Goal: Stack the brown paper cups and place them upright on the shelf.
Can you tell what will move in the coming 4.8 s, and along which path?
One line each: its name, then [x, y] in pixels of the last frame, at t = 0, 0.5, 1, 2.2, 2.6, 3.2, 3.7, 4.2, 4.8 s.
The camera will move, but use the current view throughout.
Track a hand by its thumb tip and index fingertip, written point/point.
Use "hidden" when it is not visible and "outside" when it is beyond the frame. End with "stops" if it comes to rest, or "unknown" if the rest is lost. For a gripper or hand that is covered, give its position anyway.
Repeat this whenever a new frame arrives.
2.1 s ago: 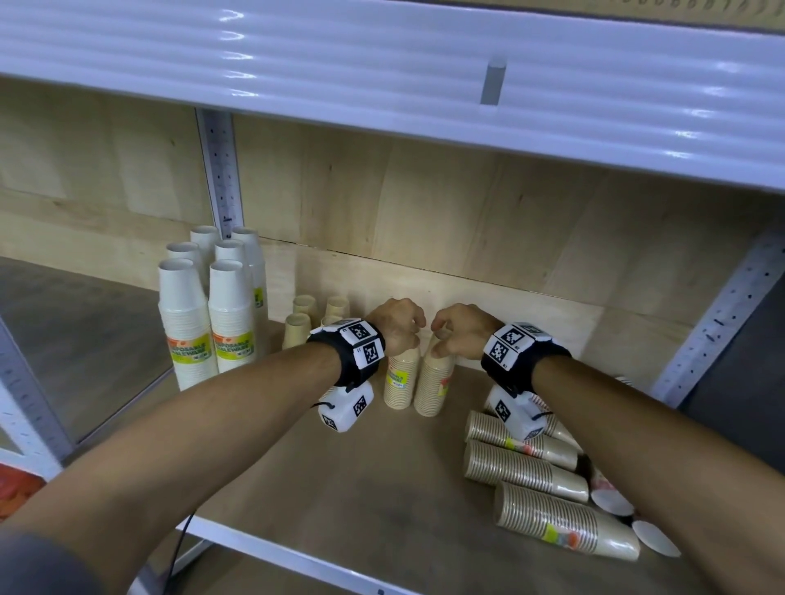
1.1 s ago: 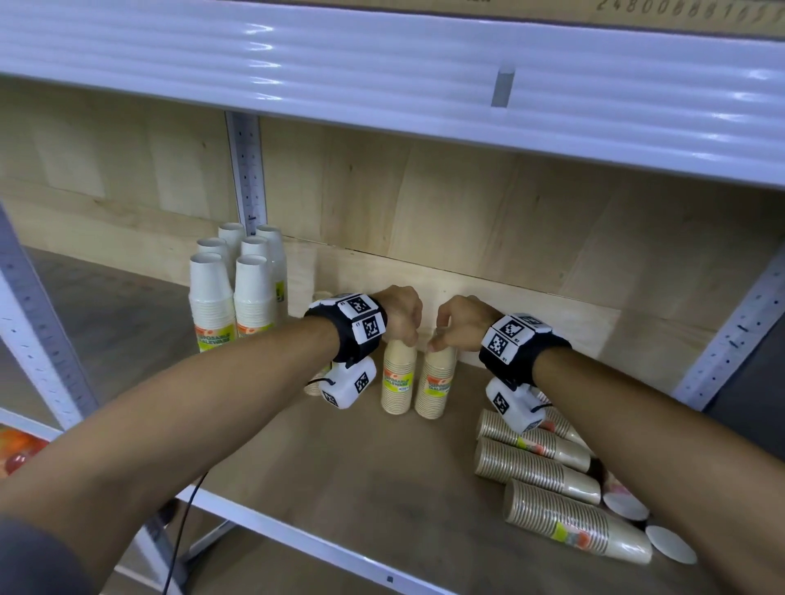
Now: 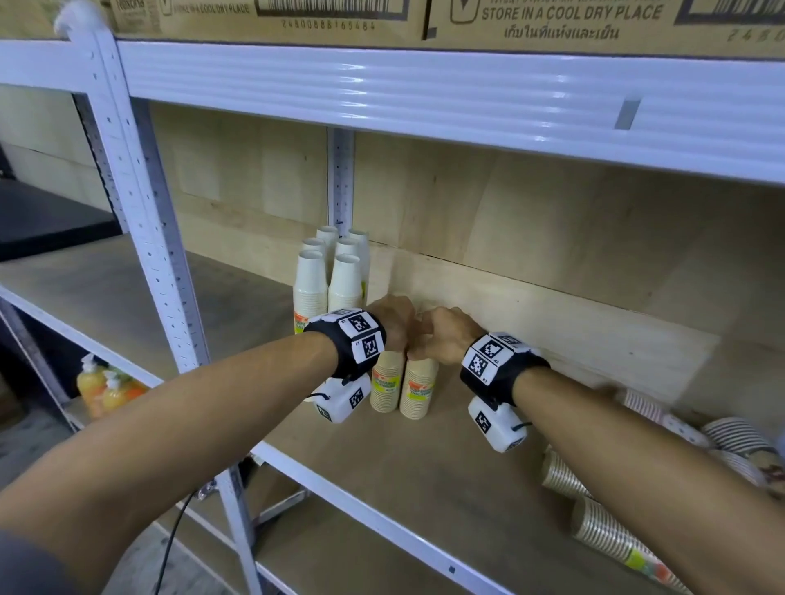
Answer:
stack of brown paper cups: [386, 380] [402, 345] stops
stack of brown paper cups: [418, 385] [441, 354] stops
stack of brown paper cups: [562, 474] [562, 474] [562, 474] [622, 479] [609, 453] [603, 455] [599, 461] [589, 454] [596, 457]
stack of brown paper cups: [623, 548] [623, 548] [623, 548] [644, 543] [651, 498] [644, 484] [640, 483] stops
left hand: [407, 345]/[403, 333] [456, 331]/[462, 317] [621, 437]/[618, 422] [606, 495]/[628, 467] [599, 473]/[624, 439] [606, 451]/[627, 422] [629, 430]/[639, 416] [627, 422]/[628, 411] [620, 422]/[643, 411]
right hand: [412, 356]/[418, 346] [464, 358]/[477, 338] [634, 475]/[647, 452] [689, 580]/[698, 532] [672, 502]/[689, 472] [655, 454]/[657, 417] [652, 439]/[679, 426] [647, 438]/[673, 430] [644, 437]/[673, 429]

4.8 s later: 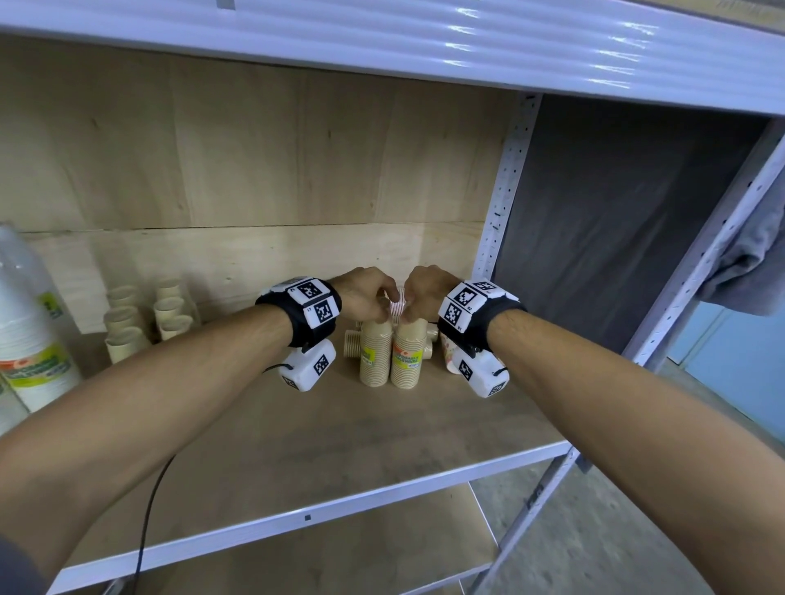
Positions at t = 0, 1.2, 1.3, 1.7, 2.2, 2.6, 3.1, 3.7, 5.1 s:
stack of brown paper cups: [375, 353] [341, 365] [323, 371] [231, 393] [128, 427] [126, 431] [118, 366] stops
stack of brown paper cups: [407, 353] [388, 361] [372, 366] [279, 388] [185, 412] [186, 410] [173, 350] stops
stack of brown paper cups: [352, 345] [352, 345] [352, 345] [352, 345] [352, 345] [352, 345] [352, 345] [352, 345] [374, 324]
stack of brown paper cups: [397, 328] [397, 328] [397, 328] [397, 328] [397, 328] [397, 328] [397, 328] [397, 328] [387, 314]
left hand: [384, 316]/[395, 300] [349, 324]/[349, 315] [332, 325]/[331, 315] [232, 339]/[227, 329] [132, 374]/[128, 359] [133, 379]/[136, 365] [200, 307]/[208, 287] [369, 323]/[371, 303] [356, 367]/[372, 338]
right hand: [402, 319]/[415, 304] [379, 325]/[389, 310] [361, 327]/[374, 314] [263, 349]/[275, 333] [163, 378]/[163, 349] [158, 375]/[172, 353] [238, 313]/[247, 294] [405, 313]/[408, 299] [412, 339]/[406, 327]

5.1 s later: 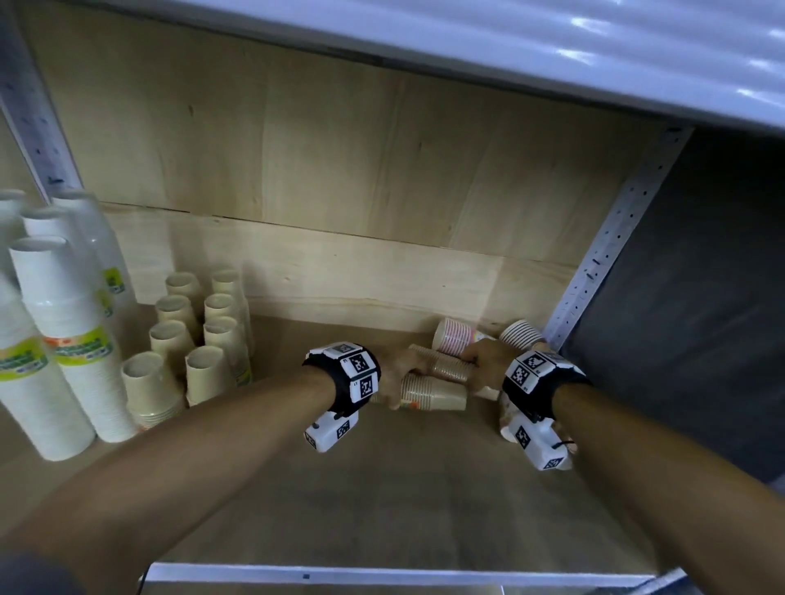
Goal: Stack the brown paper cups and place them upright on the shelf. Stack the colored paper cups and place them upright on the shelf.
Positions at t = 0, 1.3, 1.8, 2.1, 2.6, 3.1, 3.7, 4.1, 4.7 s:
stack of brown paper cups: [427, 394] [387, 384] [392, 384] [390, 384] [320, 420] [191, 491] [142, 501] [137, 496] [137, 496]
stack of brown paper cups: [444, 366] [422, 377] [424, 376] [423, 378] [373, 408] [264, 467] [210, 474] [207, 413] [207, 413]
left hand: [395, 408]/[420, 376] [420, 335]/[407, 312] [410, 331]/[416, 316] [399, 331]/[408, 318] [317, 357]/[325, 349] [179, 405]/[200, 394] [115, 418]/[151, 409] [129, 369]/[158, 364] [381, 311]/[383, 292]
right hand: [465, 389]/[461, 372] [425, 332]/[418, 309] [431, 333]/[429, 318] [425, 337]/[420, 319] [368, 360]/[368, 347] [249, 412]/[255, 390] [177, 421]/[188, 400] [192, 391]/[204, 359] [433, 318]/[440, 300]

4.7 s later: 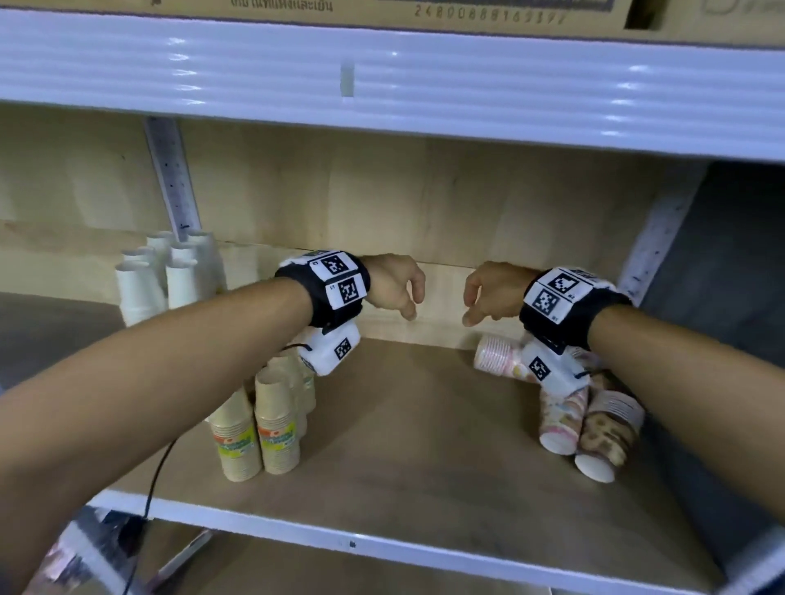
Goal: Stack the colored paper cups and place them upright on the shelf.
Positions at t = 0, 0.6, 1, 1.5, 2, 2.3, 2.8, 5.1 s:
stack of pink patterned cups: [562, 420] [562, 420] [565, 402] [561, 396] [556, 388] [554, 382] [530, 389] [350, 375]
stack of orange patterned cups: [607, 436] [607, 436] [604, 428] [586, 424] [588, 428] [587, 421] [580, 407] [391, 369]
left hand: [417, 315]/[420, 301] [549, 387]/[539, 354] [572, 411]/[547, 373] [559, 422]/[546, 370] [537, 418]/[544, 367] [539, 399]/[545, 366] [541, 378]/[548, 356] [366, 336]/[361, 323]
right hand: [462, 322]/[470, 307] [597, 423]/[587, 397] [585, 434]/[594, 415] [574, 444]/[573, 410] [566, 453]/[558, 408] [566, 441]/[562, 403] [570, 383]/[584, 372] [402, 355]/[400, 320]

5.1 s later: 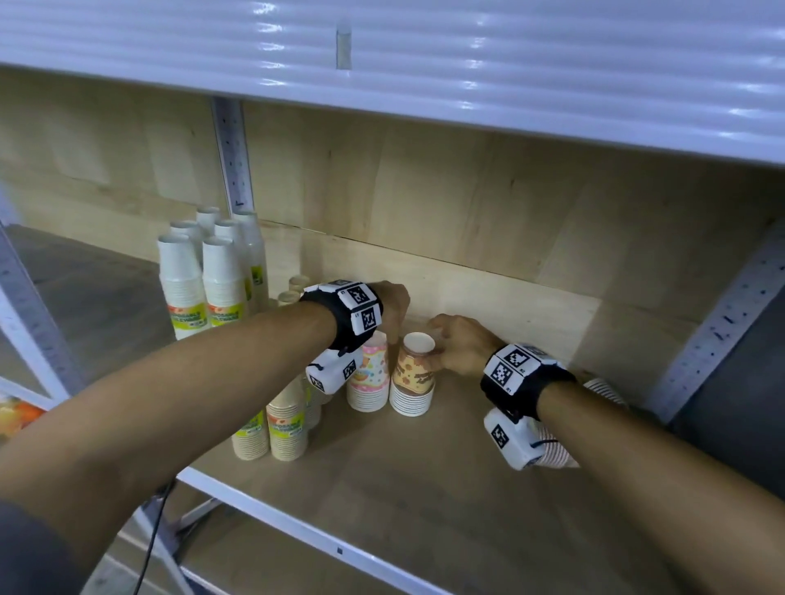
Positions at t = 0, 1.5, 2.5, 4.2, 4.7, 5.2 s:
stack of pink patterned cups: [369, 374] [389, 382] stops
stack of orange patterned cups: [413, 375] [428, 385] stops
stack of orange patterned cups: [601, 391] [602, 446] [601, 434] [561, 429] [552, 378] [533, 346]
stack of pink patterned cups: [554, 451] [612, 534] [602, 504] [616, 469] [609, 402] [577, 359]
left hand: [390, 337]/[388, 323] [584, 455]/[625, 417] [576, 451]/[606, 427] [590, 415]/[594, 392] [563, 368]/[572, 349] [540, 331]/[541, 323]
right hand: [424, 364]/[430, 326] [663, 562]/[639, 519] [637, 558]/[637, 512] [615, 421]/[639, 424] [621, 386]/[630, 387] [573, 343]/[574, 334]

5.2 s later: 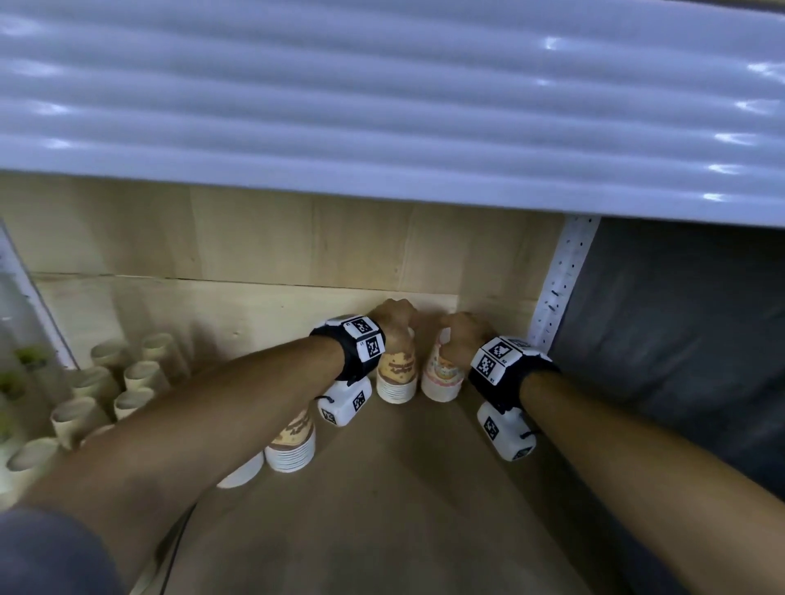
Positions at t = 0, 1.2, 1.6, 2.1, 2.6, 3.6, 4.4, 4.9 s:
stack of pink patterned cups: [242, 470] [242, 470] [242, 470] [224, 472] [206, 473] [380, 416] [395, 414] [413, 406]
stack of orange patterned cups: [291, 442] [291, 442] [291, 442] [273, 452] [282, 443] [394, 471] [399, 471] [402, 472]
left hand: [410, 342]/[410, 332] [376, 334]/[378, 308] [282, 357]/[284, 329] unknown
right hand: [442, 344]/[442, 334] [402, 334]/[406, 310] [311, 352]/[314, 325] [264, 403]/[264, 365] [287, 406]/[280, 377] [394, 444]/[395, 406] [422, 401]/[425, 388] [404, 397]/[412, 381]

